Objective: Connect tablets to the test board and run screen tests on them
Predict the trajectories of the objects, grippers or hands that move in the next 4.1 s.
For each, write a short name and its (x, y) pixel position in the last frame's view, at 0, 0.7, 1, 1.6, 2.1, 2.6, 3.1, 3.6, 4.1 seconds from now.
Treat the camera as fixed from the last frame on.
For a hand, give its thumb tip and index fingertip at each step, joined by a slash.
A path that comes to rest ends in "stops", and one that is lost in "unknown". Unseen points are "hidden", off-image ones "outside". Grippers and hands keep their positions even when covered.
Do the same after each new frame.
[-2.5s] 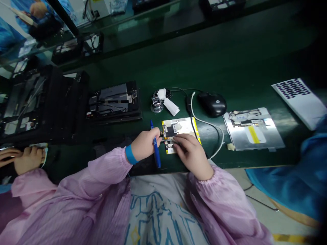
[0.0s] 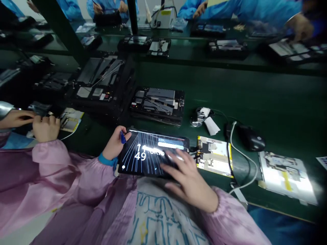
black tablet with open back: (153, 154) (158, 156) (159, 156) (160, 157) (159, 155) (158, 155) (158, 153) (158, 154) (159, 155)
clear protective screen film: hidden hidden hidden hidden hidden (240, 168) (152, 189) (228, 146) (258, 140)
left hand: (131, 134)/(126, 134) (133, 130)/(128, 133) (133, 130)/(129, 133) (128, 129)/(127, 131) (124, 127)/(126, 131) (130, 130)/(125, 131) stops
right hand: (167, 180)/(164, 164) (165, 159)/(175, 140) (149, 176)/(141, 163) (142, 146)/(143, 133) (141, 141)/(140, 145) (252, 154)/(254, 159) (145, 224)/(129, 201) (248, 137)/(232, 133) (276, 120)/(245, 116)

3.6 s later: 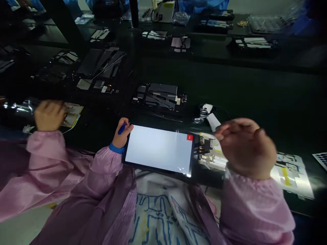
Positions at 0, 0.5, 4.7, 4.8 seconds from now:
clear protective screen film: (235, 140) (264, 134) hidden hidden
right hand: (257, 130)/(239, 126) (283, 113)/(252, 110) (175, 173)/(179, 161) (169, 174)/(164, 164)

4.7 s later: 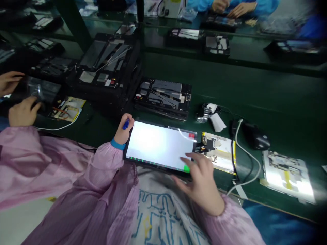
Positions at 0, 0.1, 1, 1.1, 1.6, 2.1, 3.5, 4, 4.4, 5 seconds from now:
black tablet with open back: (161, 148) (162, 148) (159, 145) (159, 144) (158, 143) (158, 142) hidden (157, 149) (157, 145) (158, 145)
white USB cable: (254, 159) (254, 159) (237, 152) (236, 148) (260, 162) (256, 156) (244, 157) (244, 155) (226, 148) (226, 148)
black adapter cable: (233, 151) (233, 151) (233, 151) (233, 151) (233, 151) (233, 151) (233, 151) (233, 151) (233, 151) (218, 141)
right hand: (176, 171)/(181, 160) (170, 172)/(165, 162) (239, 128)/(238, 132) (238, 124)/(239, 127) (225, 155)/(215, 154) (209, 151)/(203, 156) (199, 156)/(194, 151) (198, 166)/(192, 158) (250, 160)/(268, 155) (207, 151)/(207, 158)

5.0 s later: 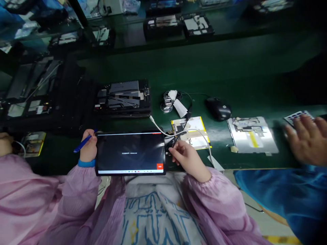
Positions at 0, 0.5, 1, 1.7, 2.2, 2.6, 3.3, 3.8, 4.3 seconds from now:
blue pen: (84, 142) (85, 142) (85, 144) (86, 146) (89, 145) (91, 146) (93, 145) (90, 146) (85, 147)
black tablet with open back: (130, 154) (131, 154) (131, 155) (132, 158) (134, 159) (134, 160) (135, 162) (131, 161) (130, 158)
white USB cable: (194, 130) (194, 130) (194, 130) (194, 130) (194, 130) (194, 130) (194, 130) (194, 130) (196, 137)
right hand: (167, 147)/(175, 152) (166, 147)/(173, 150) (166, 149)/(172, 151) (167, 158)/(164, 156) (182, 154)/(189, 136) (109, 205)/(97, 183) (147, 179)/(141, 173) (159, 164)/(157, 151) (174, 136)/(169, 138)

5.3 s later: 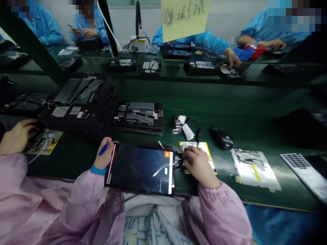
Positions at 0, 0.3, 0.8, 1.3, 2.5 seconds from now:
white USB cable: (180, 154) (187, 155) (229, 147) (227, 156) (230, 159)
right hand: (187, 158)/(183, 158) (193, 154)/(186, 154) (233, 150)/(227, 148) (233, 159)/(229, 155) (191, 155)/(194, 145)

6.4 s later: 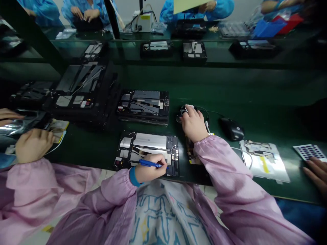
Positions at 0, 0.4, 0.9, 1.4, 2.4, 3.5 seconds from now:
blue pen: (151, 164) (144, 161) (135, 164) (104, 151) (117, 143) (99, 158)
black tablet with open back: (147, 154) (147, 154) (146, 155) (145, 154) (152, 77) (136, 78)
black tablet with open back: (143, 105) (143, 105) (143, 105) (143, 105) (143, 105) (149, 114)
left hand: (165, 166)/(165, 170) (159, 160)/(156, 163) (150, 161)/(146, 164) (113, 144)/(113, 148) (127, 140)/(125, 144) (104, 146)/(112, 145)
right hand: (180, 120)/(180, 119) (177, 125)/(176, 127) (156, 164)/(153, 165) (167, 157)/(174, 143) (162, 83)/(165, 85) (169, 99)/(174, 97)

